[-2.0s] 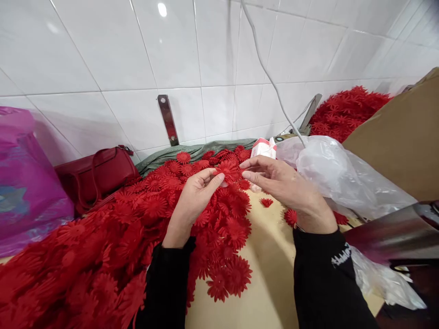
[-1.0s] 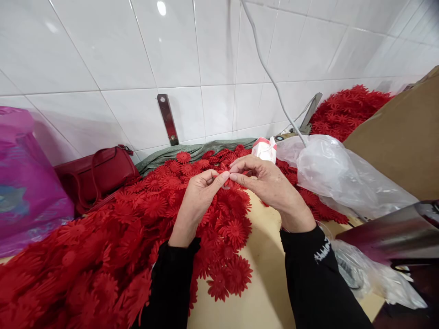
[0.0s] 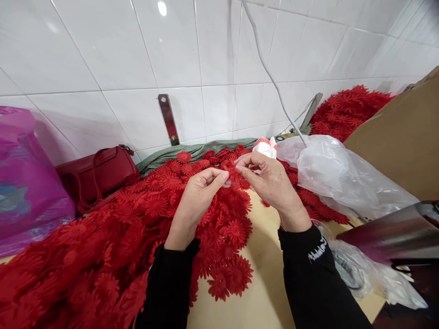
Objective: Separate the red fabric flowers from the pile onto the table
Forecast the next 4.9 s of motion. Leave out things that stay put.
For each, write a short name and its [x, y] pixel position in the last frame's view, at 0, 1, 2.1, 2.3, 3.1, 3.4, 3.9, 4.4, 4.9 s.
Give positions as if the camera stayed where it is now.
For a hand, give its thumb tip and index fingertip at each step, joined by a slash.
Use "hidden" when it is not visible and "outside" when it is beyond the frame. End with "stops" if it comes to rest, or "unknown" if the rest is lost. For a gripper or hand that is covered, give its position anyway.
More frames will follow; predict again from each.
red fabric flower: [232, 174] [224, 203] [217, 235] [218, 239] [224, 235] [232, 237] [228, 246] hidden hidden
left hand: [231, 171]/[230, 181] [216, 217]/[218, 208] [216, 249]/[213, 233] [209, 244]/[207, 230] [225, 241]/[220, 228] [225, 241]/[222, 227] [215, 241]/[215, 227] [264, 320]/[269, 321] [246, 260]/[251, 238]
right hand: [240, 166]/[240, 170] [234, 203]/[230, 201] [225, 246]/[230, 233] [226, 242]/[231, 233] [226, 242]/[228, 232] [241, 229]/[242, 227] [255, 224]/[254, 221] [242, 233]/[236, 224] [263, 208]/[260, 199]

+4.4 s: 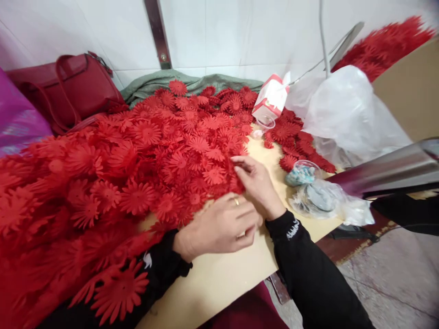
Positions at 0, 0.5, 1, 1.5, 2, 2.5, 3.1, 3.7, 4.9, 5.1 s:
red fabric flower: hidden hidden hidden [242, 178] [244, 182] [246, 182] [247, 187] [251, 185] [254, 183] [256, 185]
left hand: [249, 224]/[253, 225] [237, 190]/[244, 173] [232, 182]/[233, 165] [218, 168]/[219, 150] [231, 169]/[226, 159] [245, 187]/[245, 174] [244, 188]/[249, 176] [247, 190]/[252, 177] [257, 193]/[254, 174] [259, 194]/[256, 175]
right hand: [238, 167]/[232, 160] [260, 151]/[258, 143] [245, 161]/[241, 154] [252, 160]/[247, 149] [246, 169]/[244, 163] [303, 176]/[301, 171] [260, 202]/[256, 185] [270, 209]/[265, 191] [303, 181]/[298, 178] [302, 179]/[299, 176]

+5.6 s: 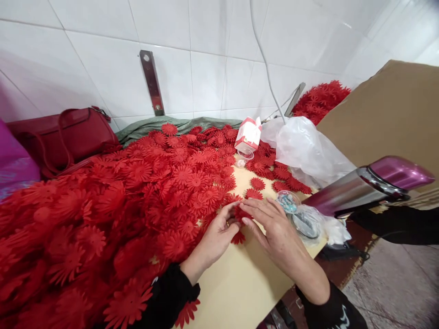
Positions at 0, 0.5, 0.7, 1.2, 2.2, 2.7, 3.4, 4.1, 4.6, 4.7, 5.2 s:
red fabric flower: [241, 212] [242, 215] [242, 217] [243, 217] [244, 217] [244, 216] [245, 218] [237, 219] [243, 216] [251, 217] [252, 228]
white tissue: hidden [257, 122] [257, 122] [255, 122] [251, 105] [293, 144] [294, 201] [244, 221] [251, 217] [263, 211] [304, 197]
red and white tissue pack: [248, 136] [248, 136] [248, 136] [248, 136] [243, 144] stops
left hand: [243, 223]/[242, 204] [243, 224]/[242, 204] [243, 226]/[242, 205] [243, 227]/[244, 205] [244, 227]/[244, 205] [245, 225]/[243, 204] [245, 225]/[244, 206] [245, 224]/[245, 207] [246, 226]/[246, 208] [246, 225]/[245, 208] [250, 227]/[258, 214]
right hand: [244, 220]/[236, 211] [263, 165]/[260, 166] [266, 143]/[263, 143] [262, 119]/[258, 116] [268, 95]/[266, 86] [291, 144]/[293, 139] [293, 206]/[285, 203] [254, 218]/[249, 219] [260, 220]/[254, 219] [271, 215]/[268, 212] [315, 200]/[312, 195]

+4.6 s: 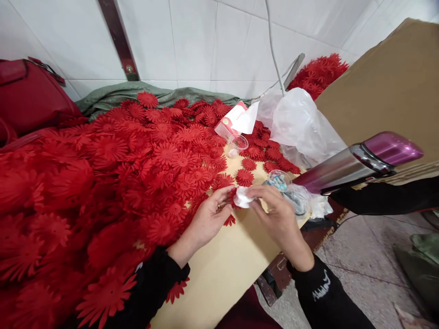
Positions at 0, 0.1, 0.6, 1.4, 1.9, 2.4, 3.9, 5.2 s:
red fabric flower: [233, 196] [242, 197] [243, 209] stops
red fabric flower: [244, 177] [244, 177] [244, 177] [244, 177] [244, 177] [244, 177] [244, 177] [233, 186]
white tissue: [243, 196] [256, 190] [298, 174] [264, 187] [252, 198] [252, 204] [252, 204] [269, 203]
left hand: [237, 205]/[236, 188] [236, 204]/[235, 188] [240, 206]/[249, 194] [231, 193]/[236, 183] [224, 184]/[228, 182] [217, 181]/[221, 179] [169, 123]/[148, 143] [235, 188]/[239, 186]
right hand: [251, 199]/[245, 199] [263, 194]/[259, 191] [307, 178]/[304, 173] [273, 192]/[265, 189] [254, 202]/[250, 199] [255, 209]/[250, 205] [254, 209]/[252, 204] [263, 210]/[260, 204]

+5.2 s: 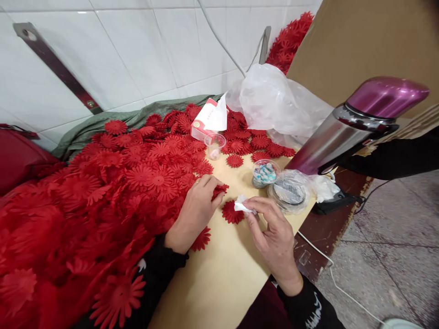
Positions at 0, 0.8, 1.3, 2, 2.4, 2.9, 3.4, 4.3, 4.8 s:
red fabric flower: [233, 212] [233, 212] [233, 212] [252, 217] [236, 218] [229, 216] stops
red fabric flower: [220, 190] [231, 190] [233, 190] [233, 190] [233, 190] [233, 190] [233, 190] [233, 186] [231, 193]
white tissue: [244, 206] [242, 204] [227, 212] [263, 201] [258, 201] [227, 217] [250, 183] [267, 166] [236, 211]
left hand: [221, 192]/[224, 189] [233, 197]/[234, 196] [221, 188]/[216, 191] [246, 220]/[254, 215] [232, 226]/[239, 212] [226, 226]/[229, 205] [229, 225]/[230, 197] [227, 191]/[227, 182] [214, 200]/[227, 196]
right hand: [249, 211]/[242, 206] [248, 210]/[242, 206] [234, 216]/[225, 215] [263, 210]/[262, 204] [259, 209]/[258, 203] [233, 223]/[223, 224] [256, 188]/[257, 179] [269, 163]/[263, 159] [238, 211]/[232, 211]

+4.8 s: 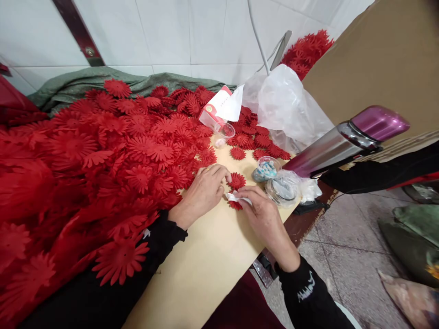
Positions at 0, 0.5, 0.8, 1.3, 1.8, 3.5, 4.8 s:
red fabric flower: [235, 202] [240, 203] [232, 202] [230, 199] [228, 196] [233, 214] [233, 214]
red fabric flower: [237, 181] [237, 181] [237, 181] [237, 181] [237, 181] [239, 190] [235, 194]
white tissue: [237, 197] [240, 173] [230, 179] [263, 163] [234, 179] [259, 208] [239, 196]
left hand: [217, 185]/[229, 183] [237, 213]/[234, 204] [224, 209]/[226, 204] [220, 206]/[225, 201] [218, 203]/[222, 193] [235, 207]/[237, 199] [232, 214]/[228, 185]
right hand: [240, 198]/[234, 197] [247, 177]/[242, 175] [241, 182]/[229, 180] [271, 166]/[262, 166] [241, 181]/[233, 183] [260, 211]/[265, 200] [245, 195]/[236, 197]

